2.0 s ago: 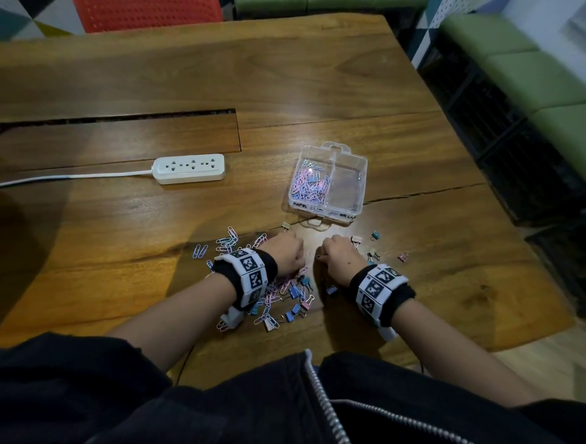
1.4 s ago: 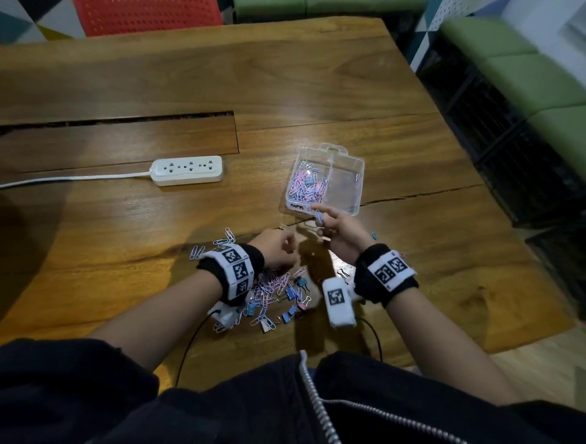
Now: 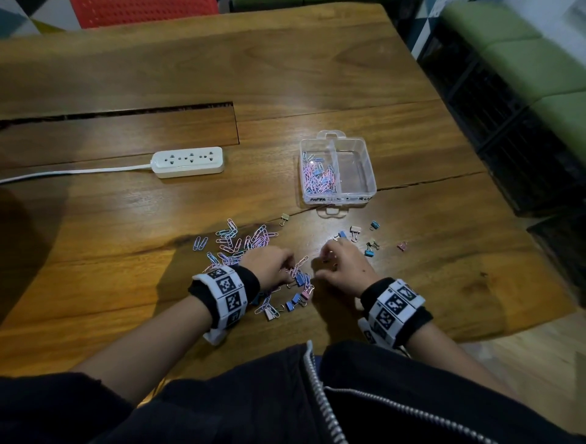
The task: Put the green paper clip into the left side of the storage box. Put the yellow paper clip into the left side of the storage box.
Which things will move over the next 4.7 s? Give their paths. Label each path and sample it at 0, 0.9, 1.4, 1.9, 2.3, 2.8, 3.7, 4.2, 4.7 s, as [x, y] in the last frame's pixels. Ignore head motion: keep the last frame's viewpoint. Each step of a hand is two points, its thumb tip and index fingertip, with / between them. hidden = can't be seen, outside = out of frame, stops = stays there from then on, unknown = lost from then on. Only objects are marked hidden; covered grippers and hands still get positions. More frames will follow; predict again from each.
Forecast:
bunch of pastel paper clips: hidden hidden hidden [266, 260] [277, 259] [289, 258] [321, 185] hidden hidden
left hand: [297, 273]/[292, 261] [283, 276]/[275, 251] [288, 245]/[282, 255] [276, 243]/[283, 250] [278, 292]/[275, 263] [295, 255]/[285, 258] [328, 176]/[334, 177] [268, 242]/[271, 222] [285, 246]/[281, 244]
right hand: [316, 271]/[319, 257] [318, 274]/[322, 269] [325, 254]/[329, 261] [300, 253]/[302, 261] [301, 274]/[303, 267] [321, 229]/[326, 233] [331, 186]/[328, 180] [326, 232]/[319, 228] [307, 241]/[307, 237]

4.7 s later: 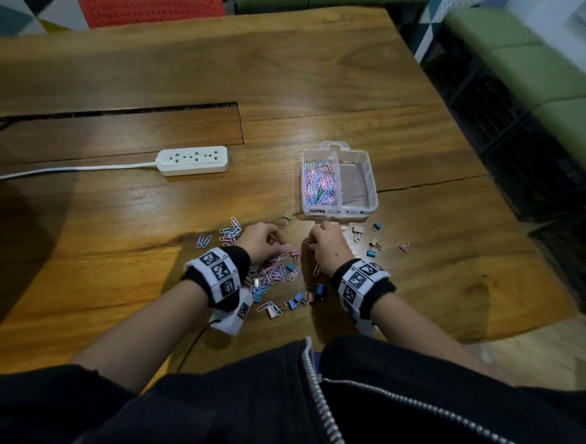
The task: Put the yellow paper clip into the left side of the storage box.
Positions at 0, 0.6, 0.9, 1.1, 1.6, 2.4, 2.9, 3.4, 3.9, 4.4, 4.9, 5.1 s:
bunch of pastel paper clips: hidden [254, 257] hidden hidden hidden hidden hidden hidden [318, 182] hidden hidden hidden
bunch of pastel paper clips: hidden hidden hidden hidden hidden [318, 253] hidden hidden hidden [331, 180] hidden hidden
left hand: [289, 245]/[284, 243] [267, 236]/[268, 245] [253, 250]/[248, 256] [250, 280]/[248, 250] [256, 257]/[248, 257] [231, 244]/[234, 258] [251, 274]/[240, 268] [264, 240]/[259, 253] [321, 172]/[325, 178] [312, 177]/[314, 180] [241, 264]/[235, 234] [248, 258]/[244, 246]
right hand: [311, 241]/[310, 237] [315, 244]/[314, 250] [289, 256]/[291, 251] [282, 267]/[279, 257] [276, 280]/[274, 264] [314, 245]/[305, 244] [281, 261]/[287, 263] [296, 276]/[292, 256] [310, 262]/[308, 259] [336, 174]/[332, 181] [323, 198]/[312, 193] [275, 249]/[267, 231]

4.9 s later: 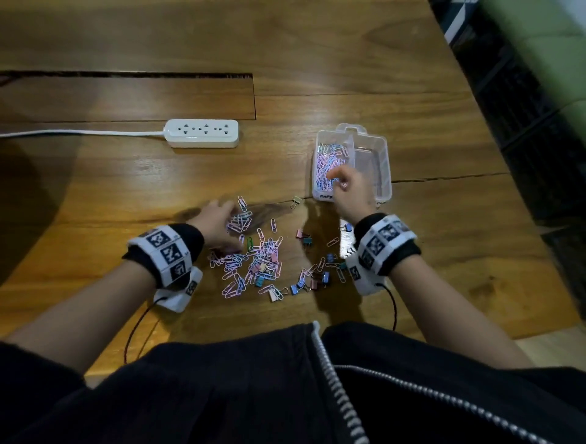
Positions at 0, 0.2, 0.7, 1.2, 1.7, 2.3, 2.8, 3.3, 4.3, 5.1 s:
bunch of pastel paper clips: hidden hidden [249, 230] [243, 190] hidden hidden hidden hidden hidden [282, 219]
left hand: [245, 245]/[240, 213] [252, 239]/[249, 226] [252, 234]/[253, 225] [239, 188]/[243, 192] [250, 198]/[245, 194] [246, 223]/[239, 224] [249, 215]/[243, 230] [257, 253]/[248, 250] [257, 224]/[262, 233] [288, 211]/[286, 224]
right hand: [336, 183]/[324, 177] [281, 232]/[274, 213] [282, 244]/[280, 235] [300, 226]/[290, 224] [256, 222]/[259, 210] [296, 229]/[289, 229] [262, 253]/[263, 241] [287, 234]/[289, 234] [290, 250]/[286, 240] [338, 159]/[335, 160]

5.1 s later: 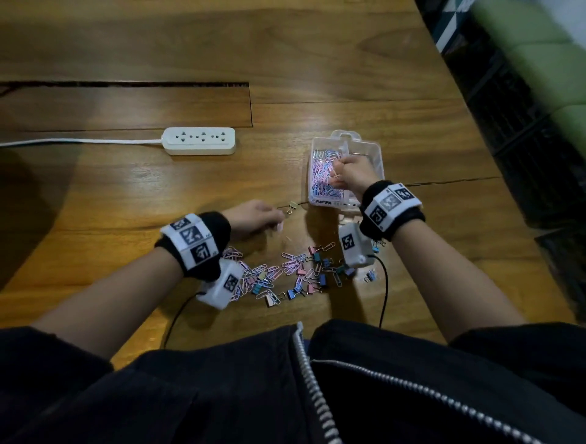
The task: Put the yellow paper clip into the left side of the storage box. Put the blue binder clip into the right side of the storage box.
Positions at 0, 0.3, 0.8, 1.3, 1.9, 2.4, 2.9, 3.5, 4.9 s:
blue binder clip: hidden hidden [344, 232] [349, 227] [355, 221] stops
teal binder clip: [327, 263] [327, 263] hidden hidden hidden hidden hidden hidden [340, 266]
bunch of pastel paper clips: [278, 224] [314, 172] hidden hidden hidden hidden hidden hidden hidden
left hand: [284, 216]/[282, 229] [323, 168]/[327, 171] [306, 163]/[315, 161] [278, 185]/[291, 161] [287, 216]/[287, 220] [305, 240]/[302, 231] [294, 236]/[295, 236] [296, 264]/[290, 253] [301, 254]/[289, 258]
right hand: [333, 165]/[330, 166] [348, 171]/[336, 168] [347, 239]/[343, 238] [346, 238]/[337, 227] [328, 247]/[333, 247] [335, 251]/[321, 252] [342, 263]/[335, 265] [327, 268]/[327, 261] [336, 266]/[346, 270]

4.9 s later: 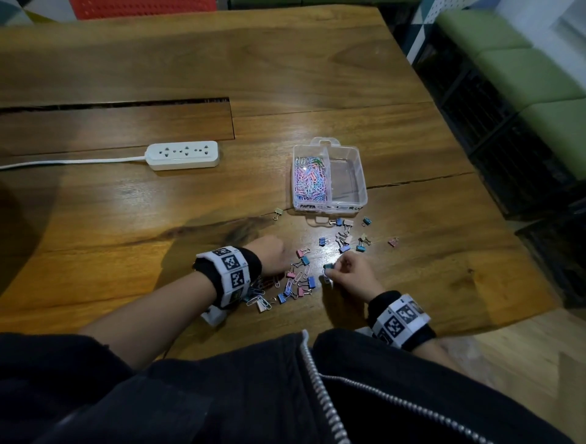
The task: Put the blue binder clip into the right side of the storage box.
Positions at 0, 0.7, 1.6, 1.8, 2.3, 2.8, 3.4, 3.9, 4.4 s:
left hand: [289, 258]/[278, 263] [299, 286]/[304, 272] [298, 278]/[298, 267] [297, 278]/[296, 269] [294, 261]/[300, 264] [298, 264]/[293, 268] [232, 271]/[221, 266] [239, 287]/[239, 269] [233, 260]/[231, 265]
right hand: [324, 267]/[334, 271] [337, 266]/[335, 266] [309, 255]/[317, 268] [304, 266]/[314, 264] [325, 268]/[319, 263] [314, 265]/[316, 265] [286, 283]/[280, 285] [300, 257]/[297, 263] [275, 283]/[278, 270]

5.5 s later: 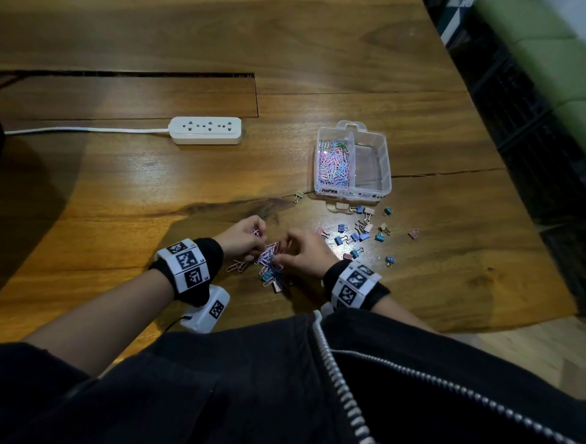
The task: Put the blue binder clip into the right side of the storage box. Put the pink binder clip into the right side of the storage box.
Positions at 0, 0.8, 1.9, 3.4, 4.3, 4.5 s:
light teal binder clip: [266, 276] [266, 276] [322, 243] hidden hidden hidden
bunch of pastel paper clips: [257, 233] hidden hidden [339, 167] hidden hidden
left hand: [261, 247]/[264, 233] [273, 231]/[262, 248] [272, 258]/[265, 242] [347, 158]/[343, 161] [234, 258]/[229, 218] [242, 268]/[241, 240]
right hand: [273, 254]/[282, 251] [275, 270]/[285, 261] [311, 255]/[310, 241] [357, 177]/[357, 181] [318, 244]/[319, 237] [322, 243]/[323, 239]

